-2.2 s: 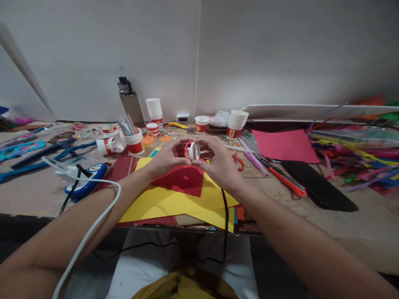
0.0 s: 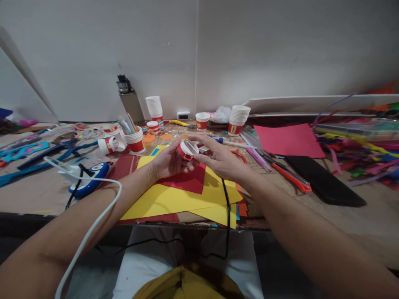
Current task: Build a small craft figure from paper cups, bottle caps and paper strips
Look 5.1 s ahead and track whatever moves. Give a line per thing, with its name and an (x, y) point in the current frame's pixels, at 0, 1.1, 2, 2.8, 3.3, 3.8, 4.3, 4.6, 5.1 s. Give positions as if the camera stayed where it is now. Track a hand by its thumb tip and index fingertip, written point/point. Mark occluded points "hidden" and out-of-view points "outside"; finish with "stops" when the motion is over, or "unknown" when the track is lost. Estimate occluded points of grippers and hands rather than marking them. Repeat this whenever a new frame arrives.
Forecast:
white round cup base: (190, 149) (190, 150) (190, 151) (190, 149) (195, 147) (194, 147) (194, 149) (194, 148) (181, 135)
red paper cup ring: (183, 153) (184, 154) (183, 155) (183, 152) (189, 146) (188, 146) (187, 147) (187, 146) (180, 142)
left hand: (181, 136)/(198, 151) (181, 138)/(197, 154) (182, 138)/(197, 154) (181, 139)/(195, 148) (191, 162)/(195, 132) (191, 159)/(196, 132) (190, 160)/(195, 133) (189, 157)/(195, 133) (170, 127)/(189, 135)
right hand: (195, 154)/(185, 138) (194, 155)/(186, 145) (194, 158)/(187, 144) (193, 160)/(185, 138) (193, 160)/(195, 133) (192, 158)/(195, 140) (192, 158)/(194, 140) (192, 158)/(195, 138) (198, 145)/(203, 133)

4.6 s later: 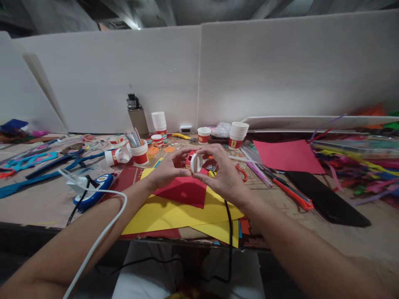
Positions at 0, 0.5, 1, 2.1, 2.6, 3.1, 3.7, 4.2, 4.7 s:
white round cup base: (196, 163) (184, 150) (189, 158) (191, 164) (192, 164) (192, 163) (191, 164) (194, 161) (194, 159)
red paper cup ring: (190, 161) (183, 156) (186, 166) (187, 168) (190, 171) (190, 169) (189, 171) (191, 170) (190, 166)
left hand: (191, 172)/(197, 149) (174, 143)/(191, 150) (179, 147)/(193, 156) (186, 155)/(199, 169) (188, 157)/(201, 174) (187, 157)/(199, 173) (187, 157)/(198, 173) (188, 157)/(198, 168) (187, 156)/(197, 164)
right hand: (194, 173)/(197, 155) (199, 160)/(204, 149) (198, 166)/(199, 149) (197, 167)/(193, 155) (196, 163)/(193, 163) (196, 164)/(196, 164) (195, 166)/(194, 161) (197, 164)/(193, 162) (196, 165)/(197, 162)

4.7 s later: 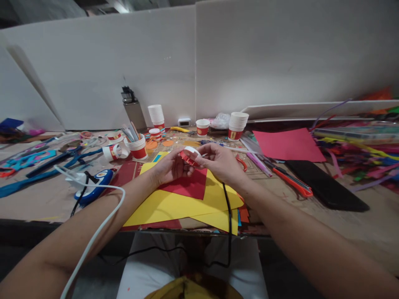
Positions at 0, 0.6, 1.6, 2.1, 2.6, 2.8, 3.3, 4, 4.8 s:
white round cup base: (193, 151) (196, 147) (188, 178) stops
red paper cup ring: (189, 159) (189, 157) (180, 167) (181, 164) (179, 166) stops
orange paper circle: (168, 143) (168, 143) (168, 143) (168, 143) (168, 143) (168, 143) (165, 142) (181, 131) (188, 145)
left hand: (185, 148)/(196, 156) (183, 146)/(193, 152) (182, 158)/(185, 158) (185, 159)/(190, 158) (202, 200)/(209, 201) (202, 199)/(209, 200) (204, 198)/(211, 198) (188, 153)/(193, 157) (185, 147)/(183, 151)
right hand: (194, 157)/(196, 154) (200, 151)/(202, 151) (190, 183)/(191, 184) (194, 174)/(190, 176) (192, 168)/(191, 171) (180, 154)/(179, 154) (167, 144)/(167, 140) (180, 133)/(176, 133) (191, 149)/(191, 145)

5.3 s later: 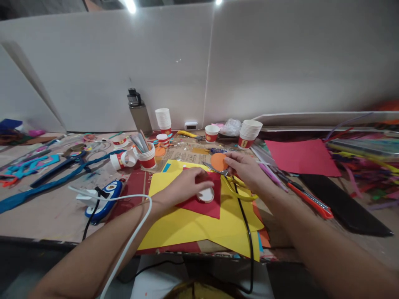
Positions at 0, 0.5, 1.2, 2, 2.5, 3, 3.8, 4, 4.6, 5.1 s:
white round cup base: (206, 194) (202, 187) (196, 178) (196, 199) stops
orange paper circle: (219, 162) (218, 168) (217, 198) stops
red and white paper cup of teal strips: (212, 133) (212, 133) (212, 133) (212, 133) (211, 129) (193, 157) (204, 172) (206, 175) (199, 166) (195, 163)
teal paper strip: hidden hidden hidden hidden hidden hidden hidden hidden (210, 174) (214, 191)
right hand: (222, 160)/(221, 161) (223, 166)/(218, 160) (218, 190)/(212, 193) (217, 138)/(216, 130) (214, 135)/(212, 134) (208, 171)/(197, 167) (215, 179)/(211, 178) (215, 182)/(210, 183) (215, 175)/(214, 179) (222, 193)/(222, 196)

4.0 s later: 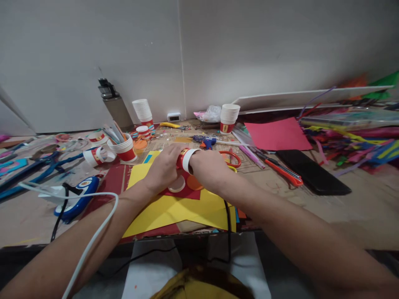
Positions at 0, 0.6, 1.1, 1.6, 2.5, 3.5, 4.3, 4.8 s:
red and white paper cup of teal strips: (187, 160) (179, 153) (174, 150) (175, 152) (172, 146) (186, 157) (182, 154) (181, 155)
teal paper strip: hidden (184, 155) (191, 171) (194, 184) stops
left hand: (181, 164)/(190, 148) (180, 161)/(177, 143) (179, 158)/(174, 139) (180, 159)/(175, 140) (177, 151)/(170, 134) (182, 161)/(188, 143) (185, 161)/(181, 143) (183, 158)/(180, 141)
right hand: (194, 164)/(190, 166) (191, 156)/(192, 161) (200, 173)/(200, 176) (194, 159)/(195, 165) (191, 159)/(182, 155) (196, 159)/(193, 160) (190, 158)/(191, 163) (191, 155)/(189, 158)

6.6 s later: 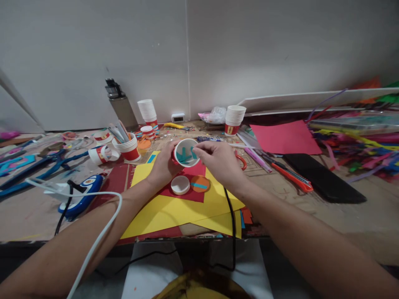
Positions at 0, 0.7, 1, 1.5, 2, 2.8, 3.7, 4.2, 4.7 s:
red and white paper cup of teal strips: (186, 153) (190, 162) (188, 159) (185, 156) (183, 151) (172, 142) (177, 130) (174, 136) (179, 132)
teal paper strip: hidden hidden hidden hidden (189, 149) (211, 141) (205, 141) (202, 145) (198, 149)
left hand: (189, 161)/(185, 144) (189, 162)/(194, 147) (185, 162)/(191, 146) (185, 162)/(188, 146) (187, 160)/(184, 144) (182, 152)/(172, 137) (185, 141)/(177, 130) (181, 148)/(172, 134) (186, 144)/(180, 131)

